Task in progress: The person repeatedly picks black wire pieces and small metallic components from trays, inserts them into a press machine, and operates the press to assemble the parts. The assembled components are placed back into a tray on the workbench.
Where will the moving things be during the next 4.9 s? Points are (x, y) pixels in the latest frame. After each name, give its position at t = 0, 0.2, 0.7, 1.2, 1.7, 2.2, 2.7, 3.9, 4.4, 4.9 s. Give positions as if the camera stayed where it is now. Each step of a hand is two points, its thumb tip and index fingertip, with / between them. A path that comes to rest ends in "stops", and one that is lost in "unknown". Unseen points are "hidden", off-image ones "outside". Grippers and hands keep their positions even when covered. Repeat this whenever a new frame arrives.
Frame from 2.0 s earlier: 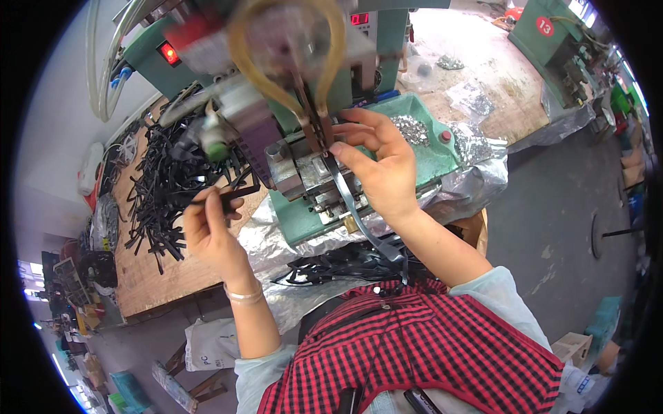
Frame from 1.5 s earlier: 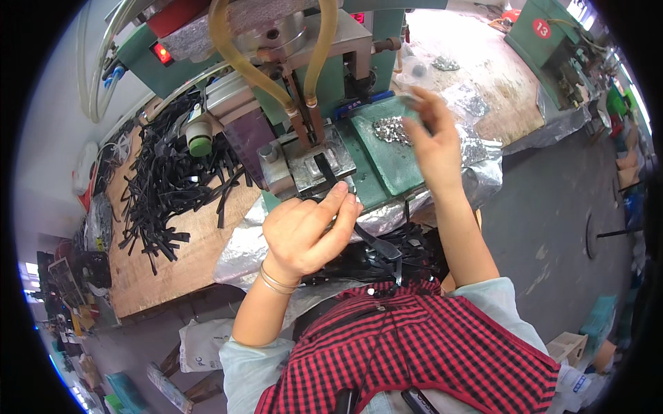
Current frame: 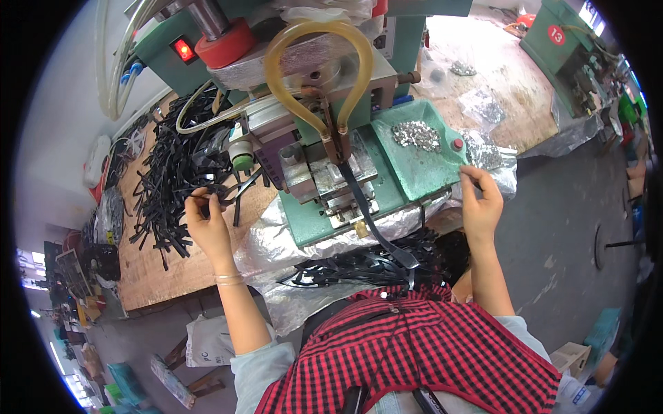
black plastic temple piece: (226, 199) (224, 188) (238, 206) (370, 224) (368, 217) (368, 217) (368, 217) hidden hidden hidden
black plastic temple piece: hidden hidden hidden hidden hidden (232, 187) (229, 193) (196, 161) (241, 210) (372, 225)
left hand: (212, 193)/(210, 191) (217, 180)/(225, 185) (238, 206)/(238, 200) (376, 211)/(373, 211) (353, 254)/(351, 240) (234, 186)/(228, 180) (223, 201)/(226, 192) (222, 162)/(219, 154) (283, 181)/(271, 174) (371, 205)/(369, 207)
right hand: (461, 177)/(460, 170) (400, 157)/(398, 148) (342, 157)/(352, 121) (440, 132)/(446, 109) (418, 150)/(426, 150) (434, 151)/(435, 149) (431, 155)/(426, 144) (340, 155)/(351, 115) (361, 150)/(352, 114) (447, 146)/(441, 132)

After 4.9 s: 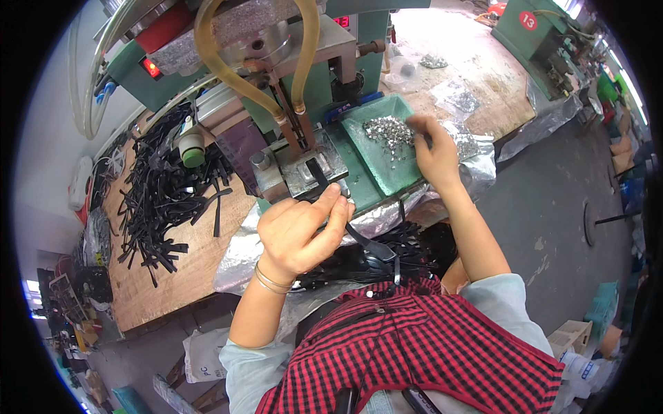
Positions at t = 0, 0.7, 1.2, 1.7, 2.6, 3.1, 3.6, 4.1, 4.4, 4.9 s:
black plastic temple piece: hidden hidden hidden (221, 184) (351, 225) (341, 217) (341, 217) (341, 217) (341, 217) hidden
black plastic temple piece: hidden hidden hidden hidden hidden hidden hidden (199, 235) (214, 203) (171, 187)
left hand: (347, 205)/(344, 208) (134, 228)/(120, 230) (180, 203)/(163, 205) (228, 190)/(224, 190) (346, 212)/(344, 217) (324, 249)/(321, 239) (219, 180)/(209, 183) (195, 240)/(192, 240) (213, 197)/(211, 203) (193, 175)/(191, 170)
right hand: (421, 141)/(413, 127) (409, 137)/(408, 132) (403, 140)/(401, 134) (389, 163)/(385, 155) (410, 128)/(415, 107) (398, 166)/(401, 162) (387, 143)/(385, 137) (429, 159)/(430, 154) (364, 147)/(360, 135) (313, 165)/(320, 117)

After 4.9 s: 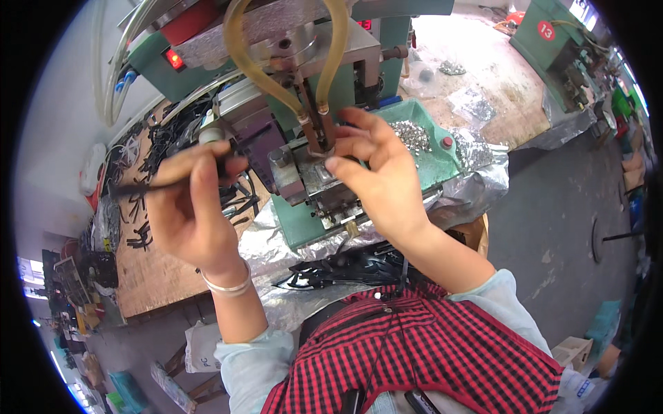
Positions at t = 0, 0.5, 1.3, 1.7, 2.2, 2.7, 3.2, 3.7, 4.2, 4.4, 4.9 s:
black plastic temple piece: (186, 176) (361, 225) (357, 216) (357, 216) (357, 216) hidden hidden hidden hidden hidden hidden
black plastic temple piece: hidden hidden hidden (211, 229) (226, 202) (313, 228) (361, 220) (359, 215) stops
black plastic temple piece: hidden hidden hidden hidden hidden hidden hidden (213, 235) (211, 231) (217, 233) (234, 202)
left hand: (209, 165)/(207, 159) (363, 209)/(358, 212) (181, 245)/(180, 239) (213, 232)/(209, 229) (228, 193)/(226, 194) (320, 230)/(311, 226) (365, 215)/(362, 214) (163, 250)/(159, 241) (209, 249)/(207, 249) (215, 249)/(212, 250) (225, 194)/(232, 198)
right hand: (330, 161)/(340, 114) (429, 149)/(431, 135) (405, 146)/(406, 138) (452, 166)/(452, 160) (347, 150)/(350, 131) (339, 171)/(346, 118) (427, 158)/(426, 151) (422, 151)/(424, 145) (453, 165)/(453, 159) (463, 172)/(462, 167) (341, 153)/(347, 134)

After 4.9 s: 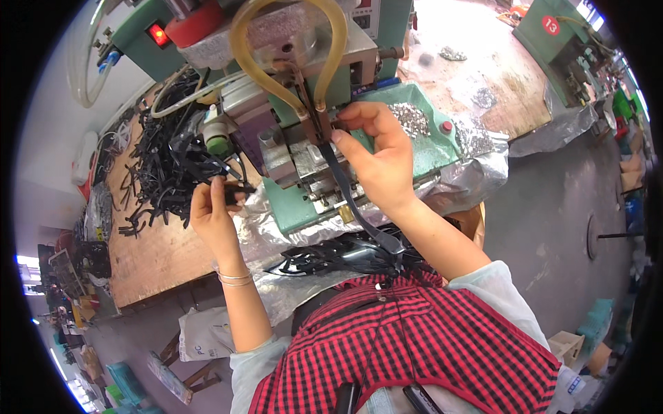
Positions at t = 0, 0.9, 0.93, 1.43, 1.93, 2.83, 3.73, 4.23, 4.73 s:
black plastic temple piece: (226, 188) (354, 208) (358, 205) (355, 202) (355, 202) hidden hidden hidden hidden
black plastic temple piece: hidden hidden hidden (228, 201) (203, 210) (251, 204) (349, 202) stops
left hand: (216, 181)/(223, 184) (356, 202)/(356, 195) (355, 204)/(357, 195) (227, 206)/(225, 201) (193, 206)/(193, 195) (252, 212)/(243, 207) (331, 228)/(335, 217) (219, 185)/(221, 176) (199, 184)/(202, 172)
right hand: (335, 138)/(342, 118) (410, 143)/(415, 137) (410, 142)/(415, 138) (397, 129)/(399, 123) (453, 160)/(453, 153) (326, 143)/(338, 103) (407, 142)/(411, 138) (414, 138)/(413, 131) (425, 151)/(422, 142)

